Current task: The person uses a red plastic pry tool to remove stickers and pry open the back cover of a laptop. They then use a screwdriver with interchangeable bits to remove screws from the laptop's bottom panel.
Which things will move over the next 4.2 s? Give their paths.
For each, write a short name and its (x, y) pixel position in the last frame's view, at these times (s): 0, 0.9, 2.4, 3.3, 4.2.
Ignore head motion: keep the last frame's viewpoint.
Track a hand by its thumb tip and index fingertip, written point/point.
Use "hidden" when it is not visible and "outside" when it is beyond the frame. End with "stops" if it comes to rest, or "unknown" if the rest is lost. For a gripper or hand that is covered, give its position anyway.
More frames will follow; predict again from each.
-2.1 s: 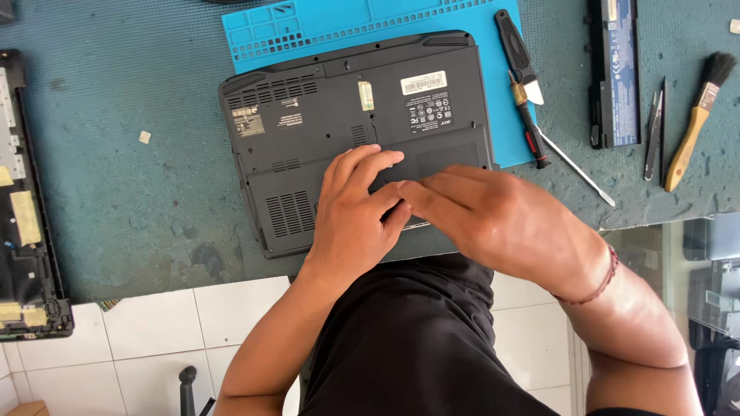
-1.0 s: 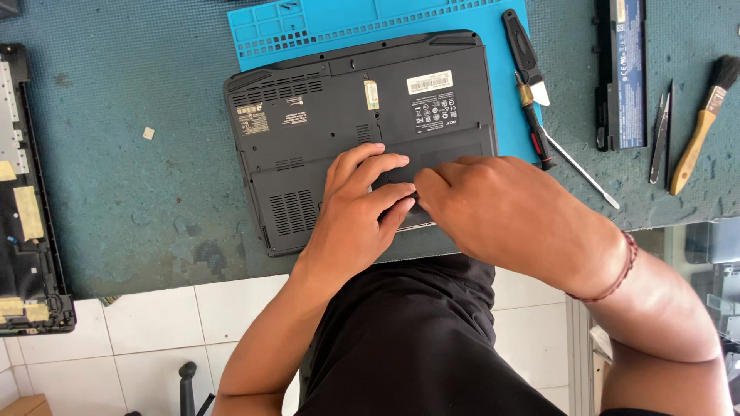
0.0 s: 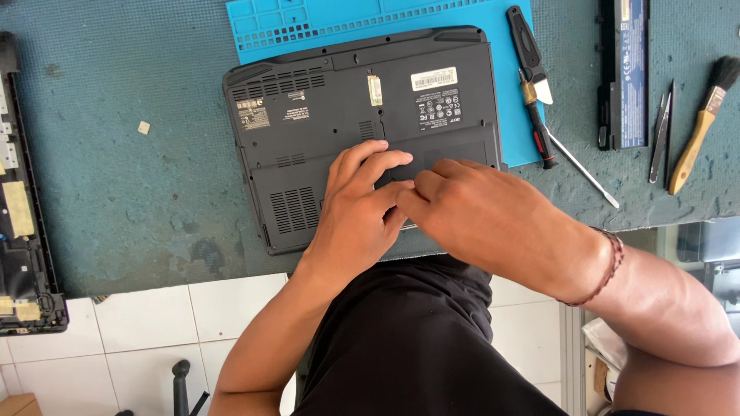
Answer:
right hand: (452, 205)/(424, 201) (463, 186)/(432, 195) (466, 190)/(445, 198) (458, 198)/(439, 206) (444, 187)/(427, 205)

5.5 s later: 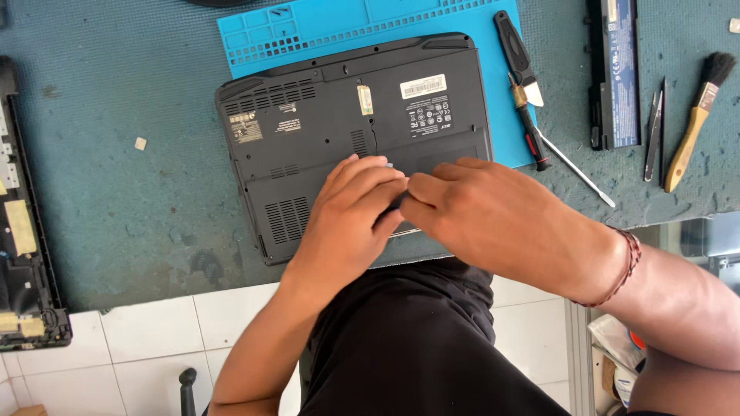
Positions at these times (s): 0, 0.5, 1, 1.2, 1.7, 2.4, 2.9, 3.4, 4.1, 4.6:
black laptop: (356, 144) (356, 144) (359, 143) (358, 143) (357, 122) (353, 125) (351, 126) (348, 131) stops
small red screwdriver: hidden (458, 171) (488, 132) (496, 121) (528, 123) (525, 121) (520, 121) (508, 129) (455, 224) (434, 229)
left hand: (400, 207)/(405, 187) (286, 171)/(270, 151) (289, 170)/(227, 122) (290, 166)/(222, 114) (296, 182)/(229, 137) (285, 164)/(202, 119) (311, 157)/(204, 36) (299, 144)/(227, 64) (297, 149)/(218, 61) (299, 152)/(218, 62)
right hand: (453, 201)/(436, 219) (470, 170)/(466, 169) (501, 129)/(489, 132) (510, 117)/(490, 133) (551, 112)/(519, 123) (545, 110)/(515, 117) (540, 109)/(509, 120) (505, 127)/(501, 117) (455, 216)/(457, 213) (420, 235)/(435, 231)

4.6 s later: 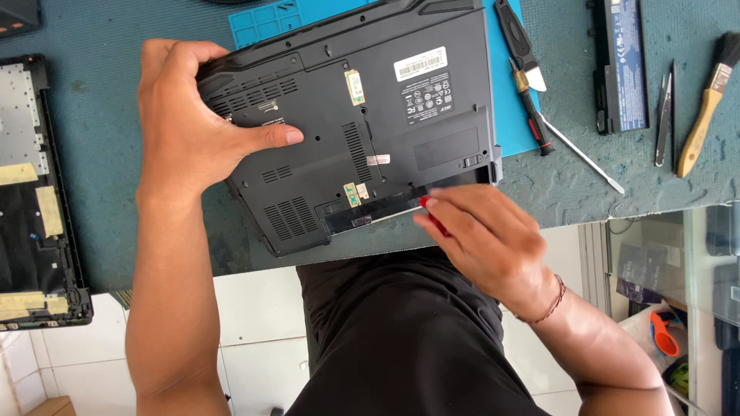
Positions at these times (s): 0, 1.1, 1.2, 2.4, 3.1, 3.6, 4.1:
small red screwdriver: (429, 208) (424, 208) (425, 208) (439, 209) (417, 182) (408, 174) (402, 176)
left hand: (300, 137)/(225, 52) (302, 139)/(226, 53) (302, 138)/(226, 52) (301, 135)/(230, 53) (298, 125)/(245, 58) (298, 124)/(253, 64) (296, 128)/(256, 64)
right hand: (415, 214)/(429, 210) (410, 210)/(429, 208) (409, 210)/(431, 209) (435, 203)/(434, 200) (415, 181)/(419, 179) (398, 186)/(443, 190) (396, 178)/(430, 178)

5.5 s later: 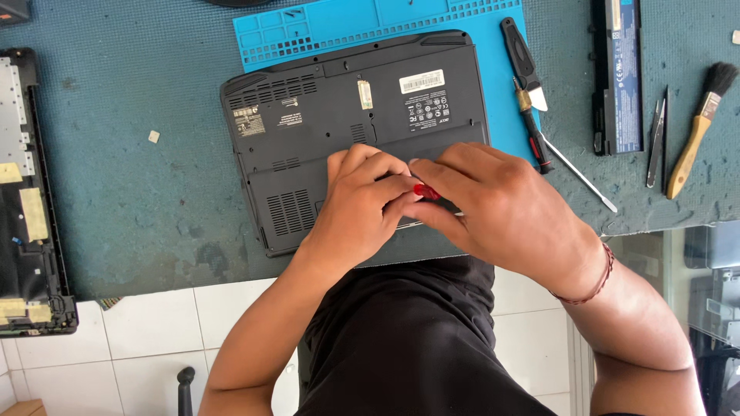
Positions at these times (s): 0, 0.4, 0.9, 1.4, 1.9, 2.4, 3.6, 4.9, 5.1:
left hand: (419, 191)/(416, 192) (404, 197)/(417, 171) (424, 197)/(422, 187) (422, 197)/(420, 188) (424, 197)/(422, 189) (427, 198)/(416, 189) (402, 199)/(400, 177) (403, 198)/(399, 180) (401, 184)/(399, 180)
right hand: (409, 204)/(411, 173) (427, 195)/(415, 178) (413, 198)/(432, 187) (409, 202)/(440, 189) (434, 198)/(416, 177) (416, 193)/(429, 189) (428, 182)/(430, 191) (439, 176)/(401, 177) (433, 195)/(399, 204)

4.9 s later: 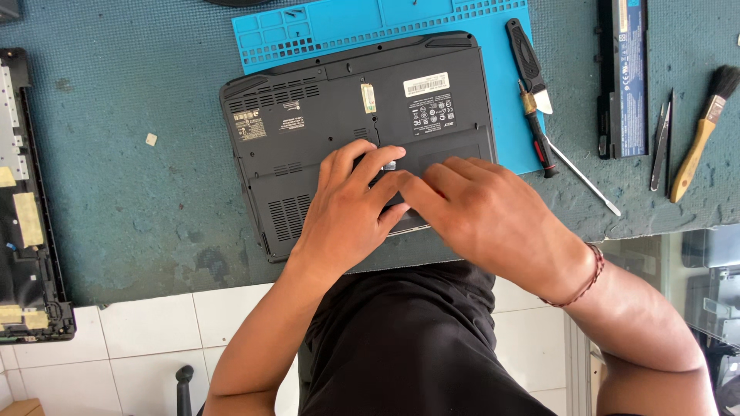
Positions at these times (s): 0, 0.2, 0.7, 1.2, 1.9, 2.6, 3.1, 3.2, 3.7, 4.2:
small red screwdriver: hidden hidden (446, 186) (425, 174) (370, 151) (390, 142) stops
black and red precision screwdriver with taped tip: (535, 129) (535, 129) (535, 129) (542, 135) (553, 144) (457, 200) (435, 196) (435, 196) (486, 144) (484, 150)
left hand: (406, 202)/(402, 184) (404, 189)/(403, 184) (407, 204)/(405, 180) (402, 189)/(399, 183) (349, 166)/(348, 162) (420, 205)/(409, 184) (412, 201)/(403, 173) (412, 201)/(403, 173) (416, 198)/(404, 179) (407, 186)/(407, 186)
right hand: (444, 182)/(406, 184) (438, 202)/(404, 210) (439, 187)/(439, 173) (492, 112)/(497, 97) (533, 141)/(524, 126) (432, 197)/(444, 174) (424, 198)/(426, 175) (424, 200)/(426, 175) (495, 125)/(529, 94) (499, 129)/(524, 108)

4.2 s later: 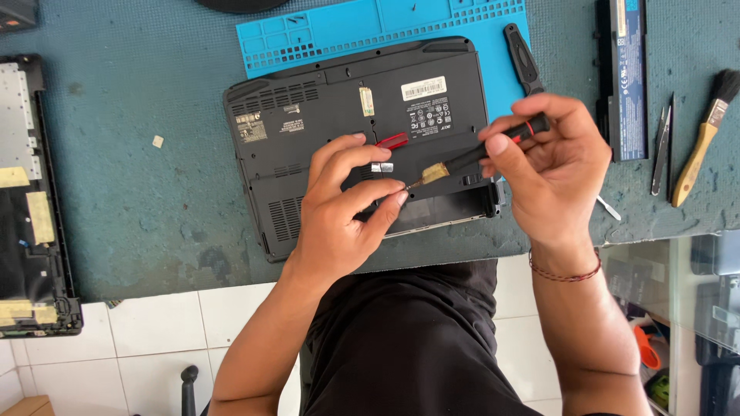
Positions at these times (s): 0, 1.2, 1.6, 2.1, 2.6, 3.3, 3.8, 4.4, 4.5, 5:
small red screwdriver: (387, 143) (387, 143) (387, 143) (387, 143) (387, 143) (387, 143) (387, 143) (249, 144) (245, 150) (235, 191)
black and red precision screwdriver with taped tip: (476, 154) (547, 124) (546, 127) (543, 137) (543, 132) (530, 125) (524, 132) (534, 133) stops
left hand: (401, 189)/(401, 189) outside/(454, 3) (451, 0)/(444, 18) outside/(467, 15) outside/(465, 6) (366, 199)/(352, 171) (315, 193)/(270, 147) (228, 168)/(232, 170) (229, 172)/(240, 176) (223, 201)/(232, 207)
right hand: (491, 133)/(516, 113) (527, 139)/(519, 139) (526, 141)/(520, 137) (520, 146)/(520, 139) (518, 143)/(518, 135) (524, 143)/(518, 147) (519, 145)/(506, 143) (465, 186)/(498, 150) (459, 192)/(494, 150) (502, 205)/(506, 163)

